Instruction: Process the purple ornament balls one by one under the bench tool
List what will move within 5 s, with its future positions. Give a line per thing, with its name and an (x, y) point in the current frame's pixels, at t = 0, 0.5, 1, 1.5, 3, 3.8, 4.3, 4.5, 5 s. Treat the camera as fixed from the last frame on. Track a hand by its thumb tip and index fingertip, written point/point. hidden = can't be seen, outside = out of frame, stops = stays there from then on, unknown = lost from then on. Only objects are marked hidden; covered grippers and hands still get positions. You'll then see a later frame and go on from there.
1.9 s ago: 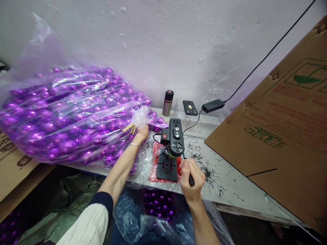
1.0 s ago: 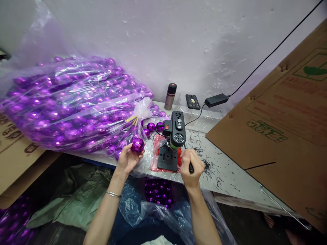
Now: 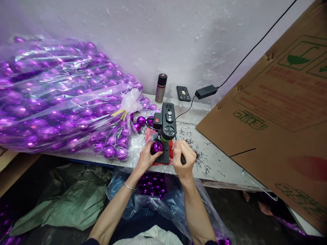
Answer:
purple faceted ornament ball: (136, 128) (136, 128) (136, 128) (136, 128) (136, 128) (136, 128) (138, 127) (133, 126) (150, 144)
black drill press lever: (182, 158) (183, 159) (183, 159) (181, 161) (172, 165) (182, 161) (181, 161) (182, 161) (184, 157)
left hand: (162, 151)/(157, 142) (166, 154)/(160, 141) (165, 153)/(160, 141) (165, 154)/(161, 142) (164, 154)/(161, 143) (160, 180)/(162, 169) (142, 132)/(140, 124) (137, 126)/(132, 120) (150, 142)/(152, 140)
right hand: (177, 144)/(173, 155) (177, 146)/(172, 154) (177, 146)/(171, 153) (177, 149)/(170, 155) (171, 158)/(167, 163) (177, 148)/(172, 156) (177, 149)/(172, 156) (177, 148)/(171, 155) (179, 141)/(175, 154)

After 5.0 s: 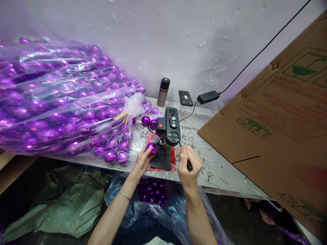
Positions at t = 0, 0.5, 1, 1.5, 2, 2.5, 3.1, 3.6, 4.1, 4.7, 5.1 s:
purple faceted ornament ball: (152, 149) (158, 151) (157, 151) (153, 148) (164, 152) stops
black drill press lever: (189, 165) (188, 166) (188, 166) (187, 166) (187, 168) (181, 172) (178, 173) (178, 174) (178, 174) (184, 172) (179, 173)
left hand: (151, 146)/(153, 144) (162, 155)/(157, 146) (158, 154)/(154, 146) (154, 149)/(153, 144) (166, 157)/(162, 147) stops
right hand: (183, 148)/(179, 162) (182, 150)/(178, 162) (182, 151)/(177, 162) (181, 151)/(177, 162) (181, 153)/(175, 161) (178, 159)/(172, 167) (177, 163)/(171, 169) (177, 165)/(171, 170) (178, 165)/(171, 170) (180, 159)/(174, 168) (177, 163)/(171, 170)

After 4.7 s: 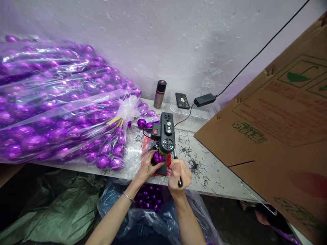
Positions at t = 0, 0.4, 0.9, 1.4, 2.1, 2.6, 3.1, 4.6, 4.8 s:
black drill press lever: (179, 180) (174, 181) (173, 181) (173, 182) (173, 181) (177, 181) (173, 181) (173, 181) (179, 179)
right hand: (175, 167)/(169, 175) (172, 171)/(166, 177) (173, 172)/(166, 177) (172, 174)/(166, 177) (172, 174)/(165, 177) (174, 168)/(168, 176) (171, 172)/(166, 177) (172, 172)/(166, 176) (175, 167)/(168, 173)

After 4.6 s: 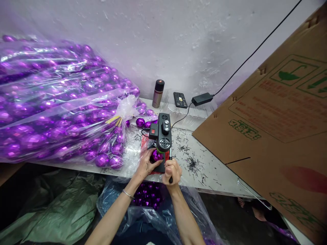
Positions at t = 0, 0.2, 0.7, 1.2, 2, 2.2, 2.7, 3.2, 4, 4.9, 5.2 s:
black drill press lever: (171, 177) (177, 174) (169, 177) (169, 177) (177, 175) (173, 177) (169, 176) (173, 177) (168, 176) (176, 176) (180, 171)
right hand: (170, 168)/(164, 173) (173, 163)/(166, 170) (167, 170)/(162, 173) (167, 171)/(163, 174) (173, 163)/(166, 170) (171, 166)/(166, 173) (167, 170)/(162, 173) (171, 166)/(165, 172) (166, 170)/(162, 173) (172, 163)/(167, 171) (175, 157)/(169, 166)

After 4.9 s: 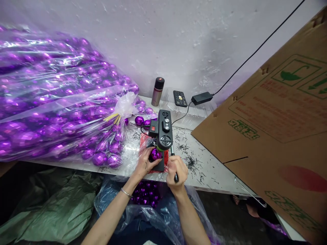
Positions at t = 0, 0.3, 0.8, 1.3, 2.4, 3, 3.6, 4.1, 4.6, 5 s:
purple faceted ornament ball: (156, 154) (156, 154) (151, 190) hidden hidden hidden hidden hidden hidden hidden
purple faceted ornament ball: (139, 121) (139, 121) (139, 121) (139, 121) (128, 127) (142, 149) (162, 201) hidden hidden hidden
black drill press lever: (176, 176) (180, 170) (179, 171) (177, 172) (176, 173) (180, 168) (178, 165) stops
left hand: (159, 158)/(155, 148) (159, 159)/(155, 148) (154, 196)/(152, 178) (147, 216)/(138, 225) (130, 126)/(132, 126) (138, 147)/(144, 147) (159, 195)/(162, 201) (156, 200)/(152, 190) (151, 188)/(146, 180) (125, 149)/(126, 146)
right hand: (172, 162)/(167, 171) (174, 156)/(169, 165) (174, 156)/(169, 166) (173, 158)/(167, 167) (173, 159)/(167, 167) (175, 152)/(171, 165) (157, 210)/(160, 188) unknown

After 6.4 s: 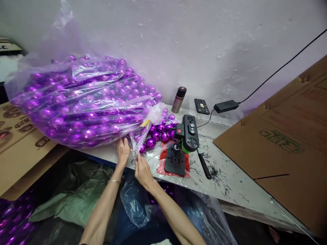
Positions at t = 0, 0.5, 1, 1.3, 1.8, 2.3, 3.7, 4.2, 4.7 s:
purple faceted ornament ball: (151, 144) (151, 142) (151, 150) (165, 154) (173, 155) (172, 154) (176, 158) stops
black drill press lever: (204, 166) (204, 166) (204, 166) (204, 166) (204, 166) (204, 166) (204, 166) (197, 175) (198, 174)
large clear bag of purple ornaments: (87, 103) (100, 104) stops
left hand: (126, 139)/(123, 134) (154, 145)/(152, 138) (146, 149)/(147, 148) (164, 153)/(161, 149) (175, 159)/(170, 149) (175, 158)/(170, 149) (179, 164)/(174, 151) stops
right hand: (135, 162)/(135, 151) (140, 179)/(137, 167) (151, 201)/(148, 188) (160, 208)/(156, 194) (166, 208)/(162, 195) (171, 204)/(168, 190) (196, 173)/(213, 163) (192, 164)/(186, 167) (192, 169)/(187, 170)

